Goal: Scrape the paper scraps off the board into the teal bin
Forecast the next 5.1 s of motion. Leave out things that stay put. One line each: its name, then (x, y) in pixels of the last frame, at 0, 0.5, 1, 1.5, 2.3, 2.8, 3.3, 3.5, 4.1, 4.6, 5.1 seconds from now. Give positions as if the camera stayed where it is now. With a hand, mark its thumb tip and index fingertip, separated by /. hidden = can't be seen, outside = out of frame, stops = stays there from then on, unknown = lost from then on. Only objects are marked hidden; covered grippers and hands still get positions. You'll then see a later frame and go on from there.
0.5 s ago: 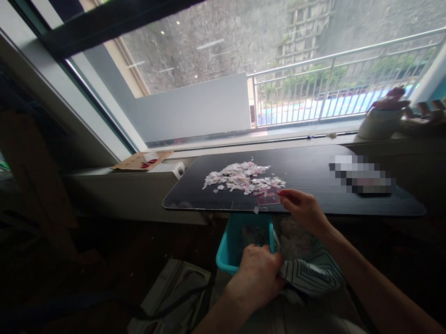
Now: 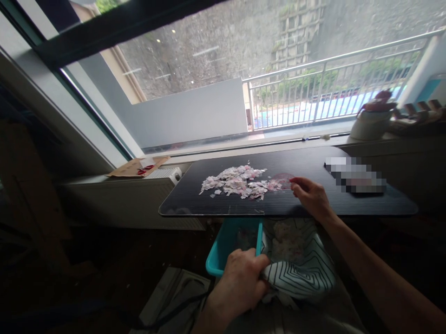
red transparent protractor: (281, 182) (282, 183) (285, 183) (279, 183) (277, 189) (276, 190) (277, 192) (284, 188) (279, 198) (280, 196) (284, 195)
teal plastic bin: (235, 243) (233, 245) (233, 245) (232, 244) (233, 245) (234, 245) (254, 240) (259, 240) (267, 241) stops
striped fabric basket: (296, 260) (294, 263) (295, 262) (294, 261) (294, 262) (294, 262) (323, 267) (328, 269) (337, 272) stops
left hand: (267, 280)/(265, 279) (260, 284)/(264, 281) (261, 285)/(264, 281) (261, 285)/(264, 281) (262, 284)/(263, 281) (263, 284)/(263, 281) (288, 284)/(283, 278) (295, 285)/(288, 278) (306, 287)/(299, 279) stops
right hand: (291, 185)/(288, 183) (293, 185)/(289, 182) (295, 186)/(291, 183) (292, 186)/(287, 181) (290, 189)/(285, 185) (290, 191)/(285, 187) (292, 191)/(286, 188) (295, 190)/(290, 186) (291, 196)/(285, 193) (294, 197)/(288, 194) (298, 195)/(292, 192)

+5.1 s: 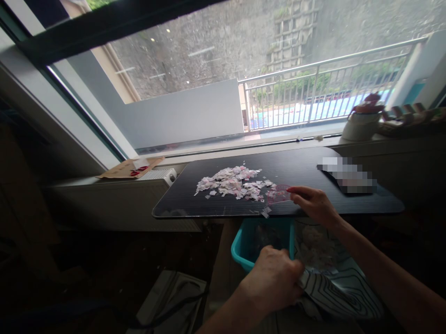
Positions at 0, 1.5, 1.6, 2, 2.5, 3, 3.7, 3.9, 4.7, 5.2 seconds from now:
red transparent protractor: (278, 195) (275, 194) (274, 194) (273, 194) (283, 188) (281, 190) (285, 186) (275, 194) (279, 202) (275, 198)
right hand: (292, 195)/(286, 192) (286, 194)/(281, 191) (286, 195)/(281, 192) (288, 193)/(282, 189) (294, 189)/(288, 185) (294, 190)/(288, 186) (296, 188)/(290, 184) (289, 193)/(283, 191) (291, 200)/(286, 199) (287, 200)/(282, 198)

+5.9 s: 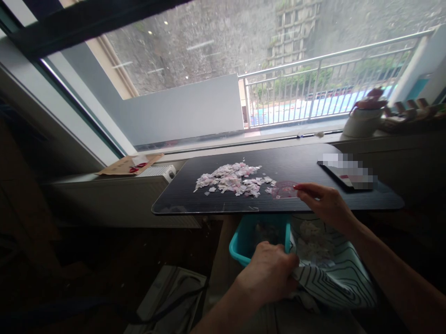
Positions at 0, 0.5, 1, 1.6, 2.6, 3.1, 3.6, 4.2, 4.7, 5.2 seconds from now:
red transparent protractor: (284, 190) (296, 195) (295, 193) (284, 180) (277, 189) (282, 192) (280, 193) (272, 200) (279, 170) (286, 177)
teal plastic bin: (260, 237) (239, 238) (238, 236) (259, 236) (264, 237) stops
striped fabric basket: (328, 262) (301, 252) (300, 251) (328, 264) (334, 267) (339, 271) stops
left hand: (294, 280)/(289, 272) (270, 268)/(266, 267) (270, 266)/(266, 265) (292, 280)/(286, 271) (300, 285)/(293, 276) (303, 288)/(295, 278) (303, 286)/(294, 277) stops
right hand: (299, 194)/(294, 191) (309, 193)/(304, 190) (308, 194)/(302, 192) (296, 184)/(292, 181) (289, 189)/(285, 186) (295, 194)/(291, 191) (293, 196)/(288, 194) (285, 201)/(281, 198) (289, 172)/(286, 170) (295, 180)/(292, 178)

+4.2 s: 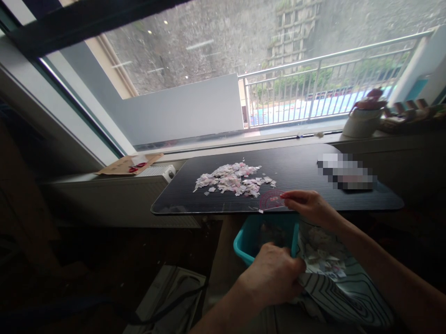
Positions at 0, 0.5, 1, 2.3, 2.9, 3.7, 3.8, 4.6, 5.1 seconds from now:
red transparent protractor: (272, 199) (278, 170) (285, 177) (284, 184) (286, 186) (280, 187) (281, 189) (256, 190) (309, 185)
right hand: (285, 201)/(280, 198) (288, 172)/(285, 170) (295, 180)/(292, 178) (297, 185)/(292, 183) (300, 187)/(295, 183) (294, 189)/(289, 186) (293, 190)/(289, 187) (267, 190)/(262, 190) (321, 186)/(316, 183)

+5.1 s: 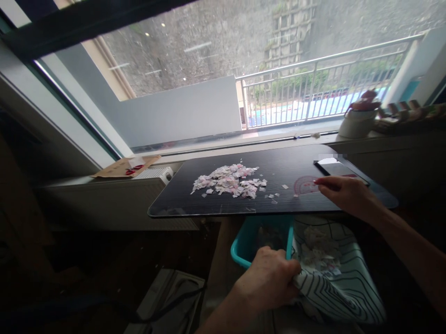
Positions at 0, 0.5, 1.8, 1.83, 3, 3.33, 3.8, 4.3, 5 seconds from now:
red transparent protractor: (306, 186) (294, 180) (286, 197) (286, 199) (309, 181) (316, 201) (304, 190) (312, 194) (311, 197)
teal plastic bin: (263, 239) (262, 239) (264, 239) (264, 239) (246, 237) stops
striped fabric basket: (333, 270) (332, 270) (335, 268) (335, 268) (311, 253) (308, 251) stops
left hand: (297, 288)/(292, 280) (295, 288)/(292, 279) (297, 284)/(292, 275) (297, 284)/(292, 276) (278, 269)/(276, 268) (276, 268)/(276, 264) stops
right hand: (318, 187)/(313, 183) (305, 182)/(300, 180) (298, 198)/(294, 196) (298, 199)/(293, 197) (322, 186)/(318, 182) (330, 200)/(324, 198) (315, 190)/(311, 188) (326, 197)/(321, 195) (326, 199)/(321, 197)

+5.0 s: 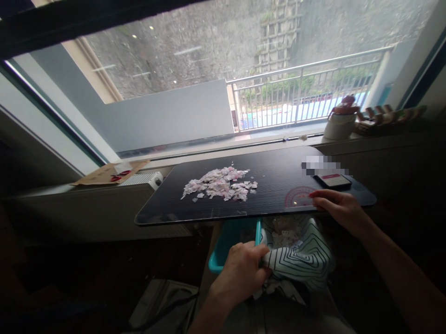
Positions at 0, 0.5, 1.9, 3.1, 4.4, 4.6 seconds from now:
red transparent protractor: (300, 198) (259, 193) (269, 184) (269, 182) (249, 196) (253, 195)
teal plastic bin: (236, 240) (235, 242) (235, 238) (229, 236) (228, 249) (230, 249)
striped fabric basket: (296, 251) (296, 254) (297, 255) (286, 244) (288, 259) (289, 259)
left hand: (268, 269)/(267, 266) (267, 274)/(263, 268) (265, 270)/(262, 267) (255, 265)/(255, 259) (260, 285)/(256, 277) (260, 286)/(257, 277)
right hand: (313, 199)/(308, 197) (271, 194)/(267, 192) (279, 185)/(275, 183) (279, 184)/(279, 184) (258, 196)/(257, 197) (264, 196)/(262, 196)

